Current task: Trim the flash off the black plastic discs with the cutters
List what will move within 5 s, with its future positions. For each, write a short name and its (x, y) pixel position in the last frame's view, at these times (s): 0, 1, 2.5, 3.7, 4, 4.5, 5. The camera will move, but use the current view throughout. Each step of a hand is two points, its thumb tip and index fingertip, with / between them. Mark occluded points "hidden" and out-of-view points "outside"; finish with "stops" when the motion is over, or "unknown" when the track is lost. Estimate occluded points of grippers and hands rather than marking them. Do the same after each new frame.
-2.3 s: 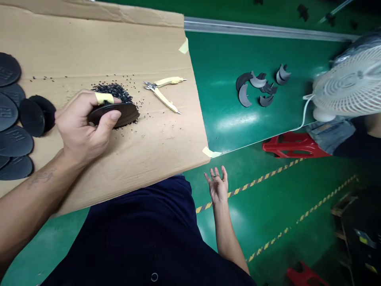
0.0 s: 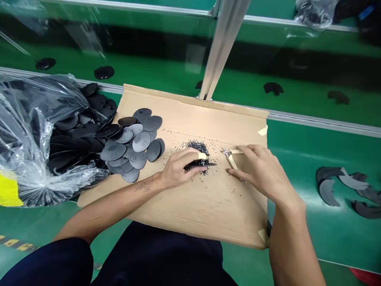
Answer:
yellow-handled cutters: (232, 156) (220, 169) (222, 170) (224, 168) (224, 169) (224, 171) (223, 167)
black plastic disc: (200, 164) (198, 166) (200, 167) (207, 169) stops
left hand: (208, 169)/(209, 158) (206, 173)/(205, 163) (205, 170)/(203, 163) (195, 164)/(207, 163) (198, 166)/(206, 164) stops
right hand: (227, 165)/(231, 146) (214, 173)/(211, 158) (213, 170)/(212, 163) (222, 165)/(215, 156) (221, 164)/(217, 159) (223, 164)/(220, 162) (223, 162)/(220, 157)

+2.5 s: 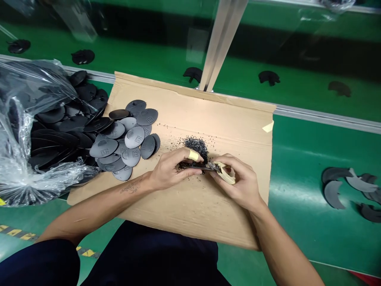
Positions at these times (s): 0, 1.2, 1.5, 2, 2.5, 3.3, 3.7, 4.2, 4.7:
yellow-handled cutters: (222, 170) (224, 167) (224, 168) (224, 170) (222, 165) (232, 154) stops
black plastic disc: (197, 166) (204, 168) (205, 169) (205, 171) (206, 171) (213, 154) (222, 173) (167, 50) (133, 57)
curved black plastic piece: (193, 74) (193, 74) (193, 74) (193, 74) (193, 74) (193, 74) (193, 74) (193, 74) (189, 54)
left hand: (202, 170)/(200, 162) (192, 162)/(205, 161) (196, 164)/(205, 162) (196, 167)/(204, 165) (196, 167)/(204, 163) (206, 141)/(209, 148) (216, 165)/(208, 165) (155, 53)/(160, 57) (174, 66)/(171, 63)
right hand: (212, 169)/(211, 161) (222, 163)/(215, 153) (221, 162)/(217, 157) (223, 163)/(219, 161) (223, 160)/(220, 155) (222, 161)/(224, 141) (231, 166)/(218, 165) (248, 157)/(232, 158) (242, 153)/(231, 152)

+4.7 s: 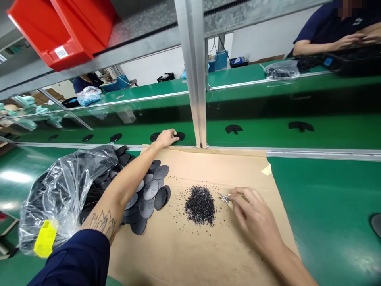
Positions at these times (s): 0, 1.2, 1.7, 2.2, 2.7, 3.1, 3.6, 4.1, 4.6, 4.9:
black plastic disc: hidden (176, 176) (199, 214) (198, 216) (198, 217) (200, 217) (198, 224) (200, 228) stops
curved black plastic piece: (179, 136) (221, 207) (211, 219) (209, 219) (209, 220) (209, 217) hidden hidden hidden hidden
left hand: (175, 136)/(174, 135) (179, 178)/(177, 176) (203, 210)/(204, 200) (202, 213)/(204, 206) (202, 214)/(205, 205) (204, 218)/(204, 206) (202, 226)/(204, 214) (202, 227)/(207, 217) (200, 228)/(205, 221) (203, 231)/(209, 217)
right hand: (236, 199)/(226, 199) (214, 209)/(214, 203) (203, 221)/(208, 218) (202, 217)/(210, 221) (201, 218)/(209, 222) (204, 217)/(210, 222) (206, 225)/(202, 225) (207, 228)/(198, 225) stops

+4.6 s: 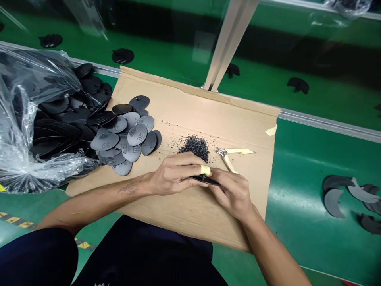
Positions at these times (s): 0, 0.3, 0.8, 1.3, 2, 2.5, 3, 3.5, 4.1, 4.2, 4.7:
yellow-handled cutters: (229, 156) (229, 156) (229, 156) (229, 156) (229, 156) (232, 158) (225, 170) (226, 172) (224, 173) (225, 171) (225, 164)
black plastic disc: (204, 180) (203, 179) (198, 175) (200, 187) (197, 168) (194, 162) (195, 164) (196, 166) (196, 168) (196, 167) (195, 163)
left hand: (206, 179)/(213, 173) (209, 182)/(219, 170) (201, 178)/(214, 171) (206, 181)/(207, 179) (208, 174)/(210, 163) (205, 167)/(206, 154) (206, 170)/(207, 161) (206, 173)/(209, 162) (206, 172)/(208, 163) (205, 170)/(208, 160) (203, 166)/(208, 157)
right hand: (207, 180)/(199, 176) (207, 178)/(201, 177) (213, 176)/(209, 174) (209, 179)/(208, 178) (215, 171)/(218, 157) (227, 161)/(224, 148) (216, 172)/(218, 160) (217, 172)/(218, 162) (215, 174)/(214, 164) (215, 172)/(214, 163) (216, 166)/(218, 158)

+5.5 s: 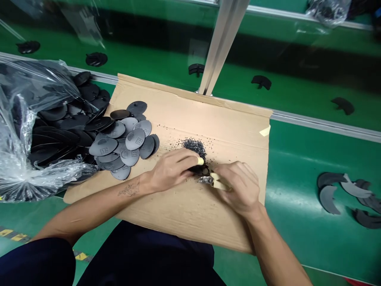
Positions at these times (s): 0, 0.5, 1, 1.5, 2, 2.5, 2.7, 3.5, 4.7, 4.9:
yellow-handled cutters: (215, 182) (222, 170) (222, 173) (222, 175) (226, 164) (237, 174) (231, 165) (233, 152) stops
black plastic disc: (199, 170) (201, 170) (203, 172) (204, 175) (202, 165) (209, 170) (208, 157) (146, 63) stops
curved black plastic piece: (196, 69) (196, 69) (196, 69) (196, 69) (196, 69) (196, 69) (196, 69) (187, 69) (245, 180) (246, 179)
left hand: (196, 166)/(200, 166) (189, 163)/(204, 162) (195, 167)/(205, 165) (196, 169)/(206, 167) (200, 167)/(202, 158) (208, 157)/(208, 163) (202, 146)/(200, 147) (191, 71)/(188, 64) (144, 99)/(138, 98) (142, 100)/(139, 99)
right hand: (209, 176)/(209, 171) (218, 167)/(213, 157) (217, 168)/(210, 160) (218, 170)/(210, 165) (220, 163)/(216, 157) (224, 168)/(224, 166) (225, 162)/(225, 154) (229, 153)/(231, 144) (222, 162)/(216, 148) (221, 162)/(217, 149)

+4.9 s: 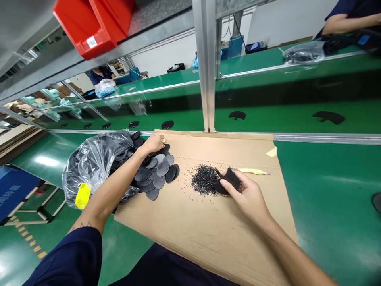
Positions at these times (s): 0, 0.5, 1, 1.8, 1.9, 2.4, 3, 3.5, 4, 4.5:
black plastic disc: (164, 148) (206, 179) (208, 185) (206, 186) (206, 186) (207, 187) (205, 190) (203, 195) stops
curved black plastic piece: (229, 181) (225, 186) (220, 191) (218, 192) (218, 192) (218, 192) hidden hidden hidden hidden
left hand: (166, 143)/(164, 143) (199, 174)/(205, 177) (207, 186)/(210, 173) (204, 185)/(211, 172) (204, 184)/(210, 173) (204, 185)/(210, 172) (208, 192)/(210, 184) (205, 194)/(209, 187) stops
right hand: (220, 178)/(220, 170) (218, 181)/(217, 179) (210, 186)/(213, 186) (209, 184)/(215, 192) (209, 184)/(215, 191) (209, 185)/(213, 191) (209, 192)/(208, 191) (211, 196)/(207, 198) (211, 197)/(208, 200) (212, 197)/(209, 201)

